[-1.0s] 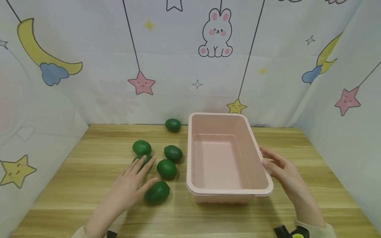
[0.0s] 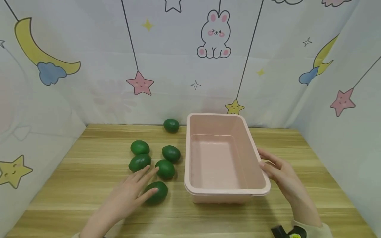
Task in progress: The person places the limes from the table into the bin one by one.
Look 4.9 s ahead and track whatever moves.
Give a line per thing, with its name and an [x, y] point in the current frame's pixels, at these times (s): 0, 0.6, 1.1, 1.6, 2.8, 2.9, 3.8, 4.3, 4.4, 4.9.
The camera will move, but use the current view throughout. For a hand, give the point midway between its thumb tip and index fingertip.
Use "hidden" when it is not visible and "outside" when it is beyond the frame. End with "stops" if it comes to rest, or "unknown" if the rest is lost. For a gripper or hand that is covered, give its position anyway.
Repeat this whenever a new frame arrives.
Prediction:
green lime: [155, 193] [155, 193] [155, 193] [155, 193] [155, 193] [156, 193] [155, 192] [156, 189] [157, 188] [157, 184]
left hand: [157, 177] [158, 181] [159, 184] [161, 187] [162, 189] [162, 189] [161, 189] [162, 186] [162, 185] [163, 182]

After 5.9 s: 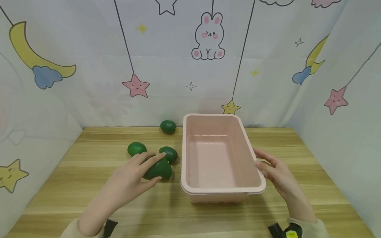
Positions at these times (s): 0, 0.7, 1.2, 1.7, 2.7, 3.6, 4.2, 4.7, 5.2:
green lime: [155, 169] [166, 159] [172, 153] [176, 148] [193, 137] [204, 125] [212, 124] [217, 126] [225, 130]
left hand: [161, 166] [170, 156] [177, 149] [182, 144] [194, 132] [202, 121] [210, 120] [216, 124] [221, 128]

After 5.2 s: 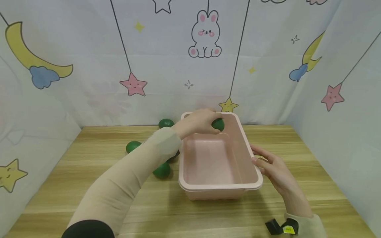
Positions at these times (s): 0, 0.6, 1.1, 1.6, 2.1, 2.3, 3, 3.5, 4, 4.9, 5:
green lime: [217, 125] [220, 129] [222, 132] [222, 132] [203, 151] stops
left hand: [219, 126] [220, 131] [221, 134] [222, 134] [222, 131] [223, 130] [218, 129] [214, 128] [206, 127] [184, 128] [182, 130]

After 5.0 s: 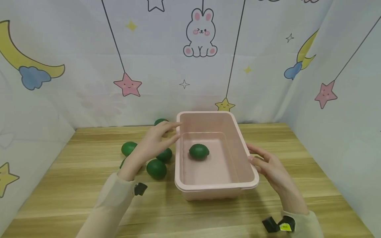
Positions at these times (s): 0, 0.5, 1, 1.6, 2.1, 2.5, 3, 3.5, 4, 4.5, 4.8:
left hand: [179, 130] [169, 140] [166, 148] [163, 157] [162, 159] [161, 163] [161, 166] [160, 168] stops

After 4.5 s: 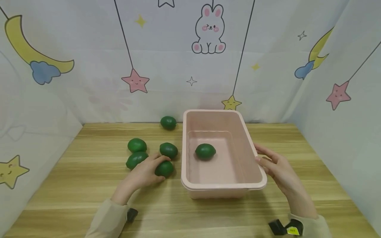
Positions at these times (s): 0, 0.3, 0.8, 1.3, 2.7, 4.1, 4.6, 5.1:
green lime: [164, 169] [164, 169] [163, 168] [161, 166] [158, 153] [172, 130] [178, 125] [186, 121]
left hand: [165, 168] [165, 168] [164, 167] [162, 165] [161, 151] [174, 130] [180, 125] [188, 123]

